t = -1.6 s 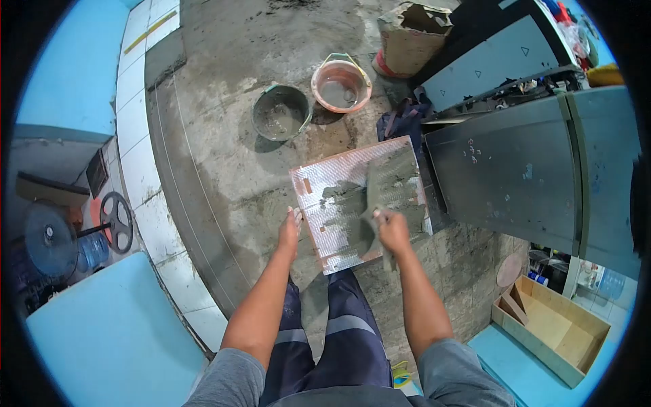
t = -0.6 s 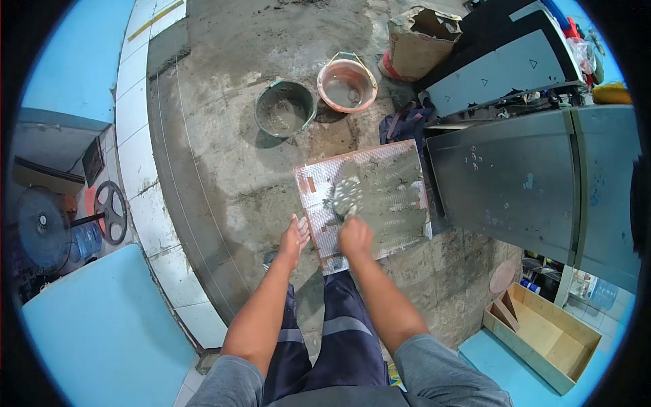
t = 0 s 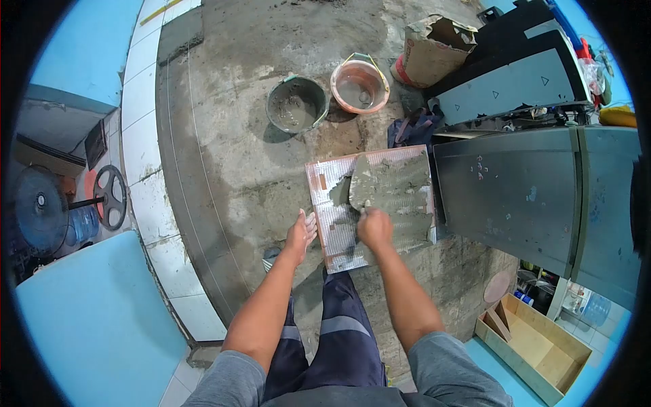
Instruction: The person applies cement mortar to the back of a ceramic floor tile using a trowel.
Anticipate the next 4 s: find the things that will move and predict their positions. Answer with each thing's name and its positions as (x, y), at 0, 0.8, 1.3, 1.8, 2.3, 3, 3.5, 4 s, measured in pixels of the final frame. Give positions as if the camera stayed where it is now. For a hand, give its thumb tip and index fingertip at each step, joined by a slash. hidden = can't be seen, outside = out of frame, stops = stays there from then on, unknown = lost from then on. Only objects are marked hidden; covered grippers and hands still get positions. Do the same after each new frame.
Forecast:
pointed metal trowel with wooden handle: (361, 193) (349, 255) (349, 267) (376, 298) (351, 286) (316, 228) (346, 263) (362, 255)
left hand: (299, 209)/(314, 215) (311, 246)/(320, 253) (314, 255)/(323, 261) (316, 264)/(323, 263) (294, 267)/(300, 266) (175, 240)/(182, 247) (178, 224)/(183, 232) (176, 225)/(181, 233)
right hand: (365, 217)/(366, 216) (347, 276)/(351, 271) (345, 287)/(353, 276) (373, 318)/(374, 312) (344, 302)/(344, 297) (292, 237)/(293, 237) (327, 261)/(327, 262) (345, 258)/(346, 258)

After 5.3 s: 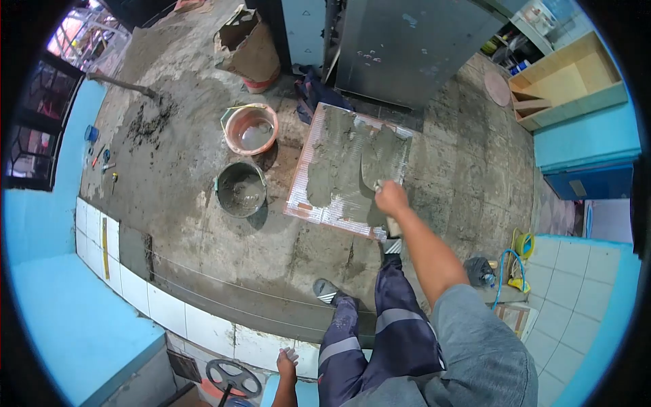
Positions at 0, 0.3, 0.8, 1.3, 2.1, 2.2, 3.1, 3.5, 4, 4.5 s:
pointed metal trowel with wooden handle: (374, 176) (342, 205) (352, 160) (333, 149) (325, 216) (323, 217) (308, 272) (319, 233) (329, 234) (337, 239)
left hand: (280, 349)/(289, 348) (301, 347)/(309, 345) (352, 312)/(356, 309) (320, 246)/(323, 242) (301, 306)/(312, 302) (296, 325)/(307, 322) (287, 356)/(294, 353) (293, 362)/(300, 359) (292, 352)/(298, 349) (296, 355)/(302, 353)
right hand: (377, 194)/(379, 194) (358, 216)/(358, 217) (369, 170)/(370, 170) (347, 154)/(347, 153) (326, 235)/(332, 230) (320, 238)/(327, 232) (307, 292)/(308, 288) (312, 256)/(316, 254) (344, 258)/(346, 257) (342, 264)/(344, 263)

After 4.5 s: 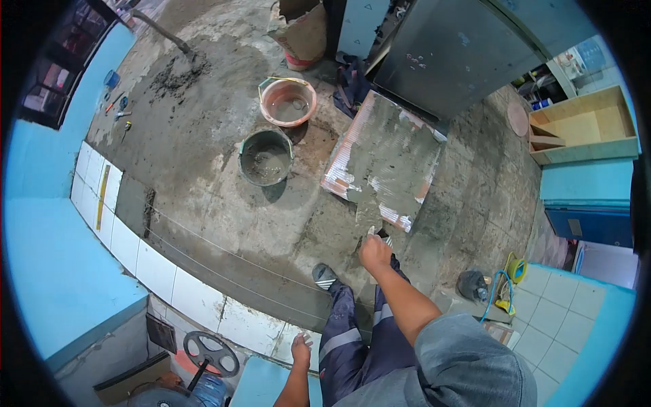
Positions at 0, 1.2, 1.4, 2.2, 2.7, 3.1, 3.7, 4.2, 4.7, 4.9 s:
pointed metal trowel with wooden handle: (368, 219) (363, 215) (391, 219) (428, 164) (419, 175) (408, 194) (370, 184) (337, 179) (324, 196) (303, 235)
left hand: (300, 334)/(304, 333) (293, 330)/(297, 327) (297, 329)/(300, 326) (358, 293)/(359, 291) (391, 264)/(390, 262) (383, 244)/(384, 243) (337, 296)/(340, 293) (315, 320)/(318, 317) (287, 358)/(292, 356) (290, 359)/(295, 357)
right hand: (370, 244)/(370, 244) (380, 237)/(377, 233) (406, 235)/(404, 231) (438, 178)/(436, 180) (433, 194)/(432, 196) (424, 207)/(425, 208) (375, 203)/(377, 202) (331, 197)/(336, 195) (308, 219)/(312, 217) (298, 254)/(303, 251)

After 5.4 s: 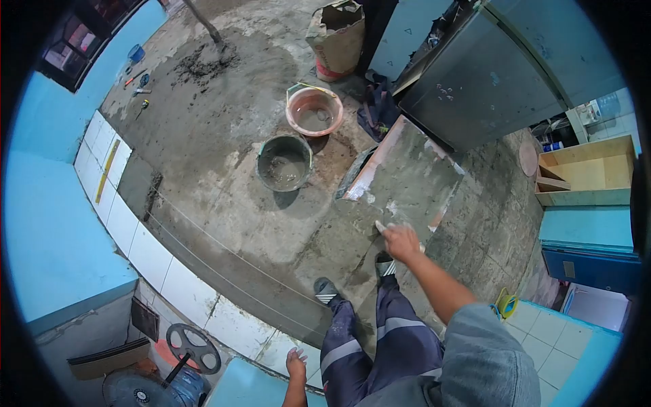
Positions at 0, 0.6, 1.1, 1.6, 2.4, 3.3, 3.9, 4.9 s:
pointed metal trowel with wooden handle: (369, 218) (440, 157) (445, 217) (431, 229) (385, 213) (453, 209) (295, 179) (278, 170)
left hand: (293, 351)/(296, 347) (340, 340)/(339, 338) (367, 311)/(365, 311) (348, 324)/(347, 322) (293, 351)/(295, 349) (370, 306)/(368, 306) (319, 297)/(307, 288) (280, 278)/(274, 273)
right hand: (387, 240)/(379, 227) (455, 166)/(451, 166) (461, 230)/(459, 232) (437, 247)/(435, 248) (400, 228)/(397, 226) (464, 228)/(463, 227) (311, 204)/(311, 201) (279, 179)/(283, 182)

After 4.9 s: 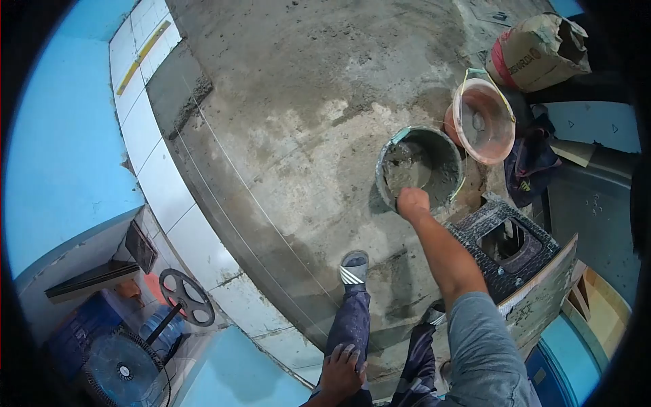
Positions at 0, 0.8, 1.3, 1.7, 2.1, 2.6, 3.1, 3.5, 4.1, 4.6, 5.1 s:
pointed metal trowel with wooden handle: (409, 179) (419, 201) (522, 311) (564, 315) (563, 318) (565, 324) (552, 337) (551, 313) (530, 331) (565, 284) (561, 311)
left hand: (365, 366)/(358, 352) (375, 376)/(369, 364) (387, 380)/(383, 370) (396, 382)/(391, 371) (401, 381)/(395, 372) (402, 380)/(395, 370) (399, 371)/(391, 360) (380, 364)/(376, 350) (370, 371)/(368, 359) (388, 379)/(384, 369) (409, 383)/(407, 373)
right hand: (406, 195)/(406, 198) (418, 226)/(420, 223) (508, 343)/(509, 340) (550, 341)/(559, 330) (555, 345)/(558, 338) (557, 350)/(558, 345) (547, 363)/(546, 356) (545, 316)/(539, 318) (520, 353)/(519, 353) (561, 306)/(557, 305) (554, 330)/(551, 326)

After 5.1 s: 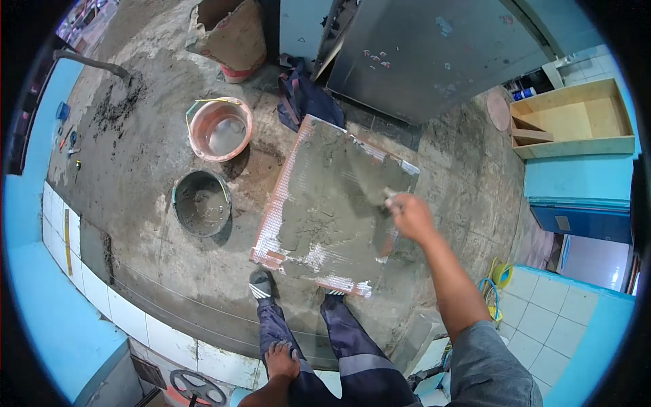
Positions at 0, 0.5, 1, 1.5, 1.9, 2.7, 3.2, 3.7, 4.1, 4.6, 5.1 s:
pointed metal trowel with wooden handle: (373, 184) (380, 223) (324, 225) (368, 245) (314, 225) (388, 252) (401, 217) (360, 201) (304, 223) (319, 258) (315, 244)
left hand: (294, 353)/(288, 345) (292, 351)/(287, 343) (280, 351)/(274, 342) (255, 346)/(252, 337) (256, 348)/(252, 338) (284, 349)/(278, 340) (273, 343)/(268, 335) (254, 341)/(250, 331) (255, 345)/(254, 336) (278, 353)/(275, 344) (305, 359)/(301, 352)
right hand: (387, 209)/(387, 207) (403, 240)/(400, 241) (333, 257)/(334, 259) (374, 275)/(374, 275) (336, 253)/(334, 243) (390, 278)/(390, 279) (398, 245)/(397, 246) (360, 224)/(362, 225) (325, 246)/(328, 247) (339, 281)/(344, 281) (348, 259)/(347, 253)

